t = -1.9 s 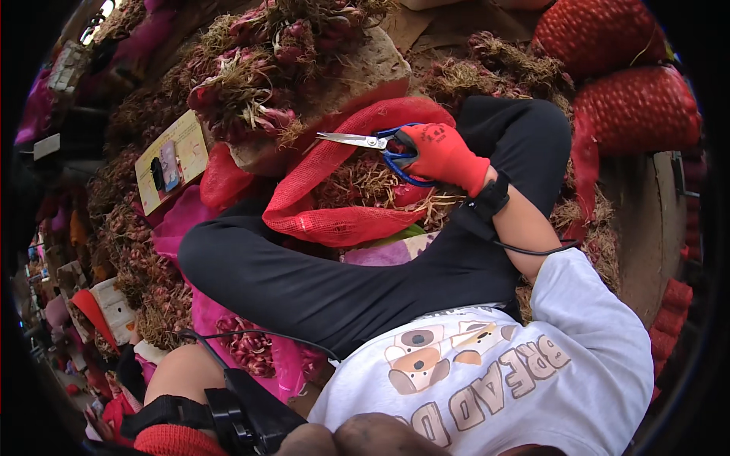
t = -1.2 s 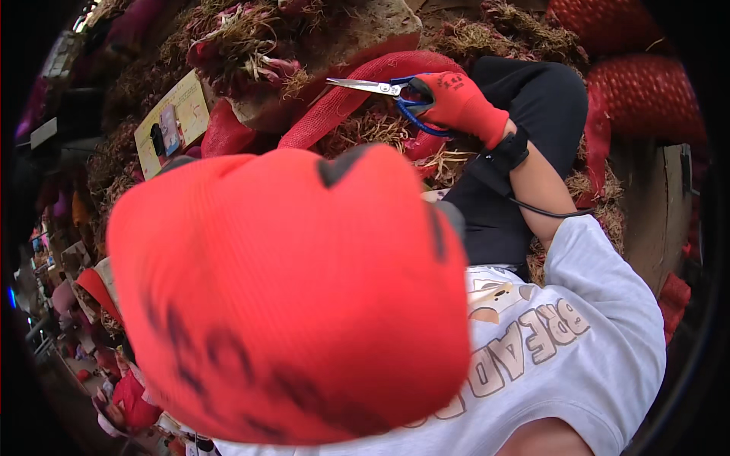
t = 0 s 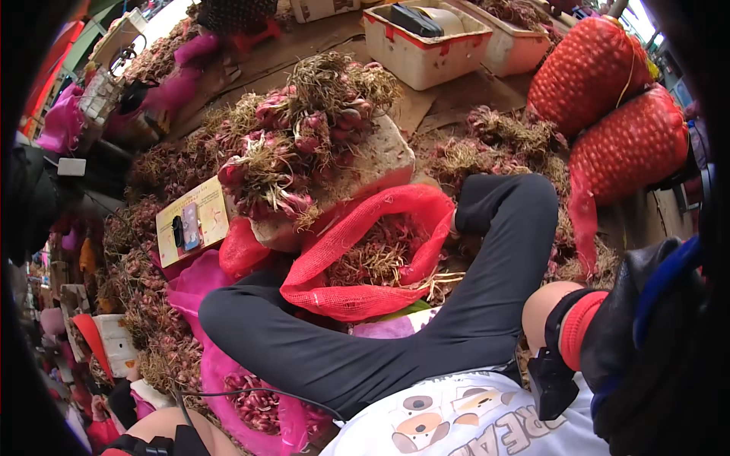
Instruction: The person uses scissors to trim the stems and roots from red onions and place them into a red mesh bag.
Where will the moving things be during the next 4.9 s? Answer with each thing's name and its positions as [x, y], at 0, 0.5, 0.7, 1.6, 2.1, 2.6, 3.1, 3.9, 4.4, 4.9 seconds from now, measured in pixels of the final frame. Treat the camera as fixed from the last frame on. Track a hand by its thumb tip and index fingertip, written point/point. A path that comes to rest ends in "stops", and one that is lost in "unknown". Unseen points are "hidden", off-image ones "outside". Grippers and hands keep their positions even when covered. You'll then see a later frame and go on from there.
blue-handled scissors: [667, 279] [675, 204] [532, 112] [658, 203] [695, 201] [693, 227] hidden [491, 95] [383, 173] [388, 181]
left hand: [353, 436]/[319, 388] [383, 449]/[349, 401] [370, 447]/[337, 396] [386, 454]/[351, 394] outside/[424, 440] outside/[329, 404] outside/[299, 404] [112, 394]/[100, 316] [292, 205]/[294, 205] [279, 206]/[281, 202]
right hand: [605, 277]/[578, 212] [653, 148]/[677, 147] [554, 108]/[464, 96] [667, 266]/[631, 220] unknown

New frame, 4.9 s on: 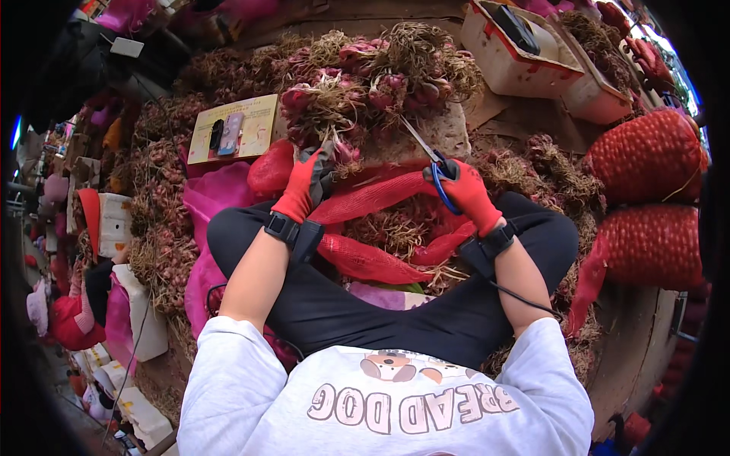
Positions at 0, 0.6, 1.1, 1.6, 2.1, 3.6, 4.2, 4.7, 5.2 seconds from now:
blue-handled scissors: [436, 163] [422, 165] [421, 156] [419, 152] [401, 162] [413, 201] [429, 189] [418, 192] [442, 173]
small red onion: hidden hidden hidden hidden [313, 160] [395, 198] [405, 209] [406, 213] [398, 214]
left hand: [326, 147]/[328, 144] [341, 142]/[335, 144] [304, 154]/[278, 130] [366, 115]/[317, 133] [318, 160]/[321, 160] [389, 222]/[389, 192] [405, 225]/[401, 204] [408, 235]/[396, 209] [393, 235]/[402, 219]
right hand: [424, 174]/[435, 174] [418, 184]/[432, 170] [422, 177]/[430, 162] [420, 173]/[430, 159] [398, 173]/[397, 178] [407, 224]/[411, 213] [415, 211]/[416, 198] [419, 209]/[407, 214] [436, 207]/[429, 199]

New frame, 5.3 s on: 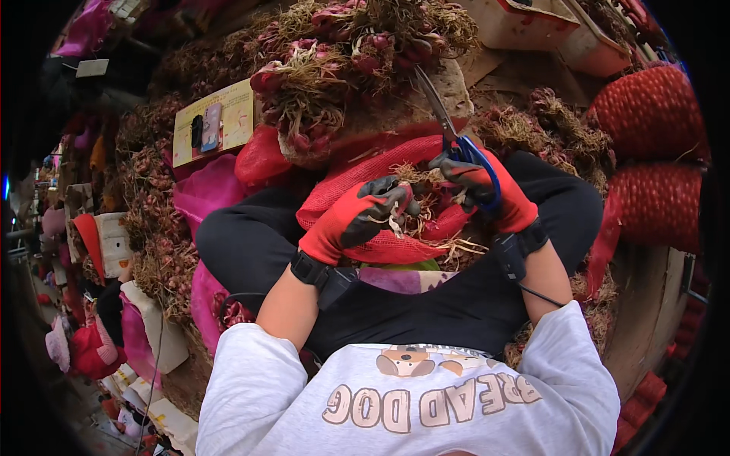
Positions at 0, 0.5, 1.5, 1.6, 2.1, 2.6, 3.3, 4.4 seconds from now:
blue-handled scissors: [453, 139] [469, 159] [447, 221] [453, 224] [446, 212] [452, 211] [450, 173] [462, 166]
small red onion: [401, 198] [387, 167] [408, 199] [411, 199] [397, 183] [397, 179] [416, 192] [421, 195]
left hand: [400, 204]/[412, 193] [376, 164]/[402, 161] [402, 208]/[410, 203] [403, 205]/[409, 196] [392, 204]/[391, 172] [401, 198]/[392, 167] [409, 207]/[415, 178] [407, 206]/[420, 196]
right hand: [456, 173]/[447, 164] [456, 188]/[467, 161] [442, 245]/[457, 230] [446, 243]/[459, 230] [442, 236]/[459, 218] [443, 233]/[458, 219] [439, 191]/[436, 199] [448, 189]/[439, 178]

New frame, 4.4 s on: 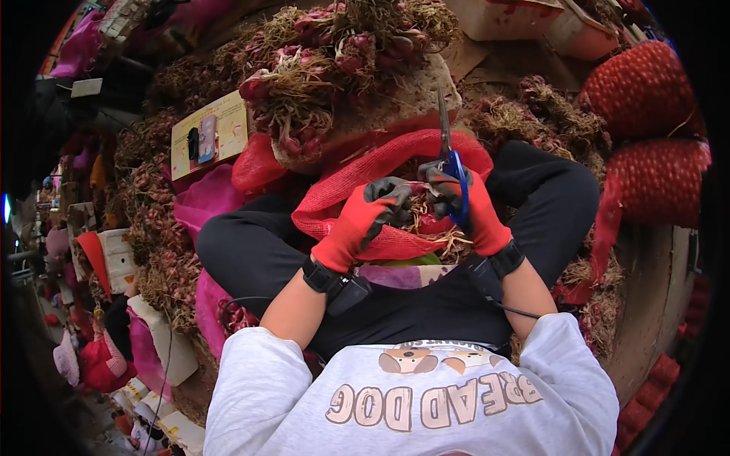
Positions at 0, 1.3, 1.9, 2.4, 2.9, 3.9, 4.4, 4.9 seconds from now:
blue-handled scissors: [448, 156] [420, 190] [427, 190] [438, 181] [431, 185] [440, 175] [438, 171] [446, 170]
small red onion: [411, 188] [403, 199] [402, 205] [400, 194] [405, 189] [420, 195] [416, 186] [424, 176]
left hand: [397, 200]/[410, 190] [392, 197]/[401, 193] [390, 197]/[396, 201] [389, 182]/[403, 178] [397, 193]/[402, 178] [402, 200]/[402, 192] [399, 201]/[402, 191] [391, 201]/[387, 185]
right hand: [436, 180]/[428, 170] [415, 212]/[416, 204] [417, 206]/[413, 206] [420, 207]/[418, 201] [415, 206]/[416, 193] [417, 205]/[416, 190] [422, 195]/[419, 182] [429, 202]/[425, 182]

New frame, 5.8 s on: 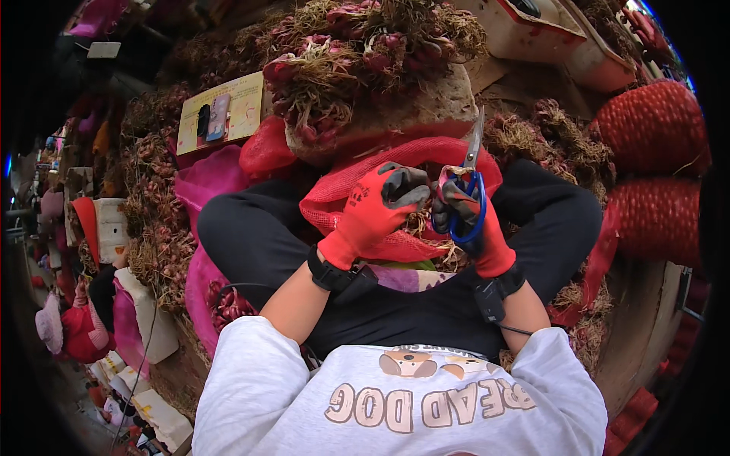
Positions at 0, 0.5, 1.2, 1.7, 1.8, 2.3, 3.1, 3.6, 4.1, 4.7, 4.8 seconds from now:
blue-handled scissors: [470, 173] [456, 180] [437, 192] [444, 181] [456, 173] [445, 124] [425, 129] [363, 141] [345, 132] [376, 135] [379, 147]
small red onion: [449, 178] [434, 188] [400, 199] [237, 309] hidden hidden hidden hidden hidden hidden hidden
small cluster of red onions: hidden [311, 134] [311, 134] [311, 134] [311, 134] [311, 134] [309, 120] [301, 124] [298, 133] [278, 133] [283, 132]
left hand: [420, 199]/[419, 183] [416, 206]/[416, 193] [377, 196]/[381, 190] [235, 309]/[228, 309] [224, 296]/[221, 298] [207, 235]/[204, 235] [309, 134]/[289, 129] [311, 142]/[293, 116] [313, 142]/[298, 122] [285, 136]/[278, 127] [288, 135]/[277, 126]
right hand: [457, 195]/[449, 192] [440, 206]/[434, 193] [424, 216]/[421, 207] [459, 201]/[463, 179] [469, 195]/[474, 173] [446, 151]/[452, 135] [417, 144]/[418, 144] [365, 143]/[367, 162] [348, 142]/[358, 147] [376, 144]/[378, 155] [382, 158]/[381, 171]

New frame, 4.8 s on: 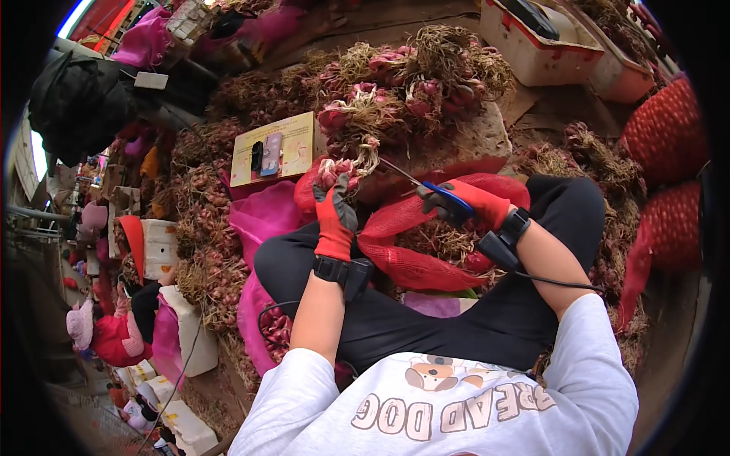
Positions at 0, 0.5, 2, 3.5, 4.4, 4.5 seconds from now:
blue-handled scissors: [424, 186] [412, 178] [443, 169] [506, 165] [503, 163] [491, 168]
small cluster of red onions: [339, 172] [349, 173] [390, 185] [459, 172] [487, 183] [474, 186]
left hand: [342, 174]/[331, 166] [349, 176]/[345, 167] [382, 186]/[389, 179] [431, 167]/[430, 163] [383, 99]/[379, 87] [418, 161]/[419, 149]
right hand: [427, 196]/[426, 207] [409, 185]/[411, 198] [437, 178]/[434, 194] [488, 170]/[482, 159] [486, 174]/[477, 173] [476, 190]/[470, 180]

